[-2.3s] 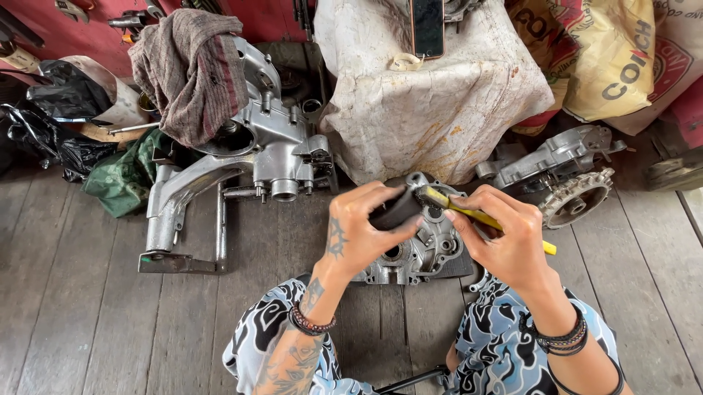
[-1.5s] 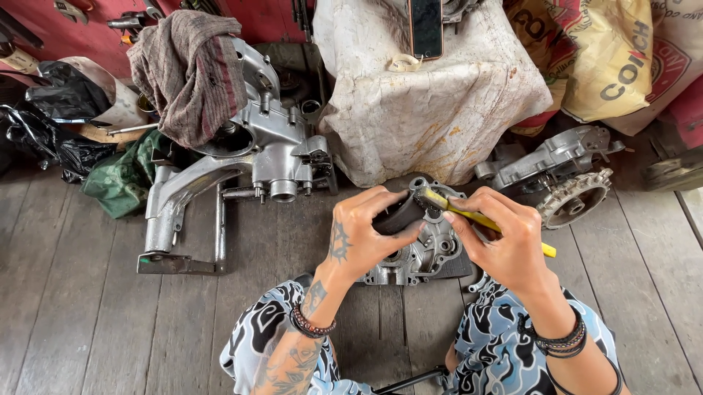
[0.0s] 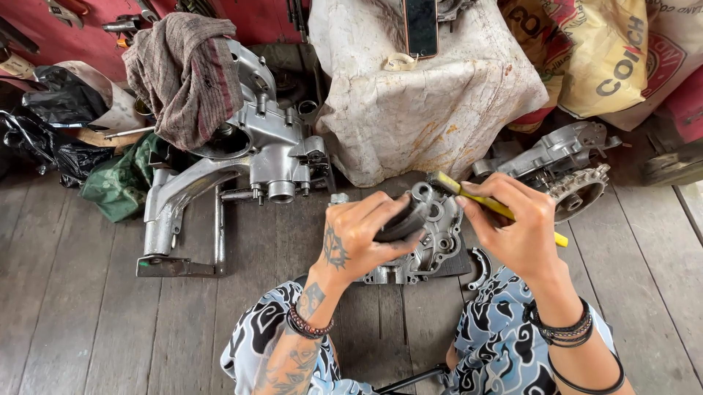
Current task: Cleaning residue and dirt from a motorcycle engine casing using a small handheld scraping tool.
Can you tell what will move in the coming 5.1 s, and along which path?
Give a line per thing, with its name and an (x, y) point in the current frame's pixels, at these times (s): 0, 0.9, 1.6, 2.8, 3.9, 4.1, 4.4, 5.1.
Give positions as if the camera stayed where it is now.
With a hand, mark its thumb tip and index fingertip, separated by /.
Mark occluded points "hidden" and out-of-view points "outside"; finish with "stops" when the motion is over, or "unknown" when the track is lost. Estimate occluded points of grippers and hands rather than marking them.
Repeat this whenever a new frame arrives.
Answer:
yellow-handled wire brush: (497, 206) (492, 189) (488, 204) (492, 193) (500, 189) (513, 181) stops
curved metal brake shoe with dark lining: (401, 221) (389, 220) (387, 217) (395, 248) (378, 250) (378, 252) (380, 253) (382, 260)
left hand: (420, 227)/(410, 200) (407, 227)/(403, 218) (414, 227)/(396, 221) (390, 195)/(395, 216) (388, 193)/(386, 221) (391, 193)/(387, 223) (395, 197)/(387, 227) (399, 198)/(391, 230)
right hand: (461, 193)/(467, 197) (468, 193)/(464, 192) (463, 198)/(458, 200) (451, 205)/(455, 201) (451, 206)/(454, 209) (463, 197)/(466, 200) (455, 203)/(459, 203) (453, 212)/(467, 206)

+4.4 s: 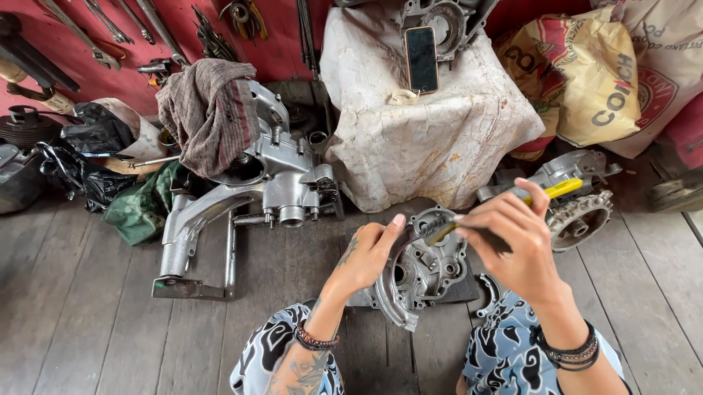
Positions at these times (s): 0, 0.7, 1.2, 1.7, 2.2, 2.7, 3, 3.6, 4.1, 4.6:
yellow-handled wire brush: (501, 210) (505, 208) (495, 219) (491, 227) (494, 223) (484, 224) (476, 221) (496, 217) (498, 216) (506, 215)
curved metal brake shoe with dark lining: (386, 275) (388, 282) (386, 277) (382, 282) (391, 242) (388, 233) (391, 230) stops
left hand: (399, 222)/(393, 251) (403, 222)/(396, 253) (394, 219)/(388, 252) (395, 222)/(389, 256) (430, 247)/(401, 237) (416, 230)/(397, 232) (415, 227)/(399, 230) stops
right hand: (454, 227)/(459, 226) (453, 234)/(466, 229) (445, 246)/(460, 238) (440, 250)/(455, 247) (470, 228)/(476, 221) (457, 229)/(464, 221) (446, 222)/(463, 217) (457, 219)/(480, 217) (458, 220)/(482, 215) (452, 218)/(478, 218)

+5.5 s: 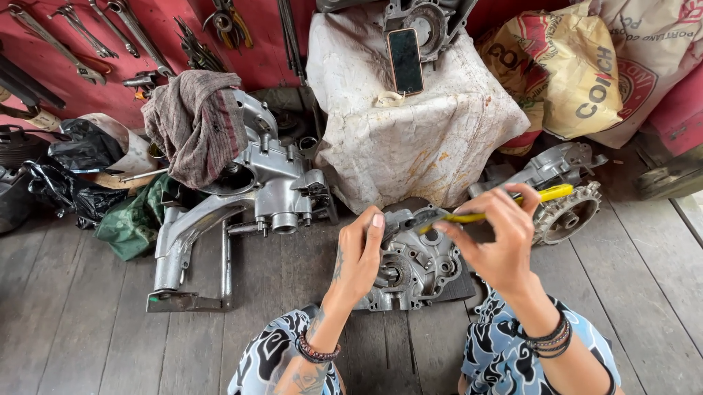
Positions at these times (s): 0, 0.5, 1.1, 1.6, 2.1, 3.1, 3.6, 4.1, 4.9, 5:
yellow-handled wire brush: (491, 212) (492, 213) (483, 218) (484, 219) (479, 222) (520, 209) hidden hidden hidden hidden
left hand: (372, 214)/(382, 245) (382, 213)/(385, 243) (378, 214)/(378, 247) (378, 215)/(378, 250) (379, 215)/(378, 248) (384, 214)/(381, 247) (379, 207)/(380, 243) stops
right hand: (435, 220)/(456, 214) (432, 223)/(451, 219) (422, 236)/(441, 234) (423, 232)/(444, 232) (418, 238)/(436, 234) (452, 220)/(470, 220) unknown

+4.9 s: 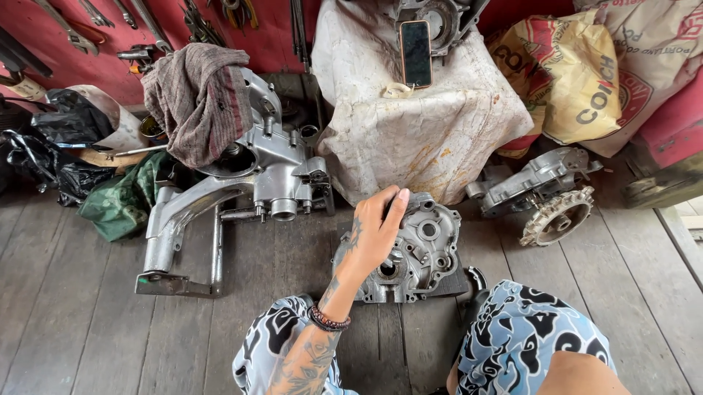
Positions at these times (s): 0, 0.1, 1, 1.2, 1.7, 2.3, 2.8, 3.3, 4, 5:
yellow-handled wire brush: hidden hidden hidden (425, 295) (524, 188) (495, 179) (483, 182) (482, 188) (483, 188) (476, 188)
curved metal brake shoe with dark lining: (389, 221) (393, 218) (400, 198) (402, 206) (398, 219) (386, 207) (382, 203) (381, 205) (380, 208) (390, 198)
left hand: (400, 189)/(397, 223) (400, 187)/(399, 221) (419, 182)/(412, 210) (410, 176)/(413, 207) (400, 189)/(409, 223) (387, 177)/(389, 215) (391, 183)/(387, 202) (388, 188)/(386, 201) (381, 184)/(385, 217) (386, 186)/(395, 211)
right hand: (349, 362)/(347, 364) (360, 358)/(358, 361) (366, 379)/(369, 386) (400, 302)/(398, 305) (473, 177)/(490, 182) (433, 181)/(454, 172) (417, 188)/(440, 176) (418, 190)/(440, 181) (418, 190)/(437, 178) (429, 177)/(447, 173)

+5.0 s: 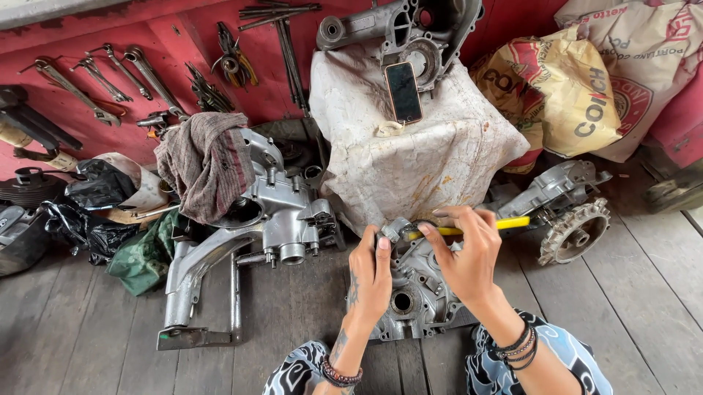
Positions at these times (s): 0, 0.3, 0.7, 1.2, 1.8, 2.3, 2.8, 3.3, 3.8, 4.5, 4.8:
yellow-handled wire brush: (465, 228) (458, 236) (446, 241) (443, 242) (450, 241) (442, 247) (441, 253) (447, 246) (452, 243) (448, 251) (450, 246)
left hand: (377, 234)/(390, 255) (384, 238)/(395, 246) (378, 236)/(396, 240) (379, 236)/(394, 243) (379, 236)/(396, 245) (380, 237)/(390, 245) stops
right hand: (417, 221)/(435, 215) (423, 222)/(428, 219) (417, 231)/(424, 227) (416, 229)/(426, 233) (423, 224)/(432, 229) (414, 233)/(424, 238) (413, 238)/(422, 242) (423, 230)/(434, 235) (428, 226)/(437, 232) (417, 236)/(429, 240) (424, 229)/(433, 234)

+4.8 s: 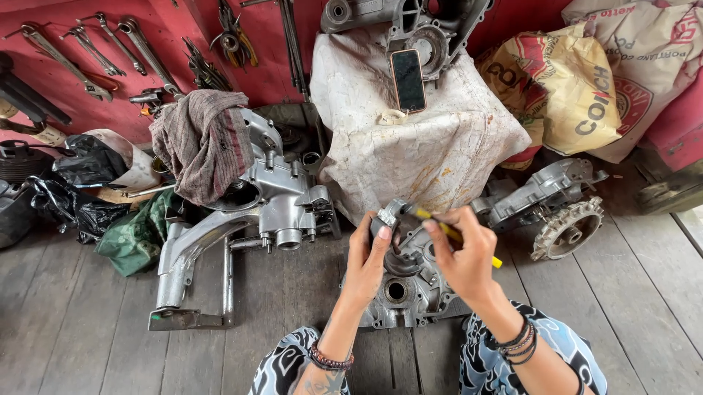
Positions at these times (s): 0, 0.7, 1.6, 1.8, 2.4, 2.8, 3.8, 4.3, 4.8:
curved metal brake shoe with dark lining: (386, 233) (387, 233) (385, 234) (386, 235) (386, 233) (383, 232) (379, 244) (371, 255) (371, 267)
left hand: (384, 225)/(394, 237) (386, 224)/(395, 238) (384, 224)/(395, 239) (386, 226)/(396, 239) (386, 225)/(395, 237) (382, 222)/(391, 233) (378, 218)/(387, 240) (356, 217)/(374, 226) (349, 211)/(377, 227)
right hand: (427, 217)/(436, 222) (419, 224)/(427, 227) (417, 225)/(427, 231) (424, 221)/(434, 226) (421, 220)/(429, 226) (417, 223)/(425, 227) (416, 224)/(425, 230) (426, 214)/(434, 216) (437, 210)/(440, 208)

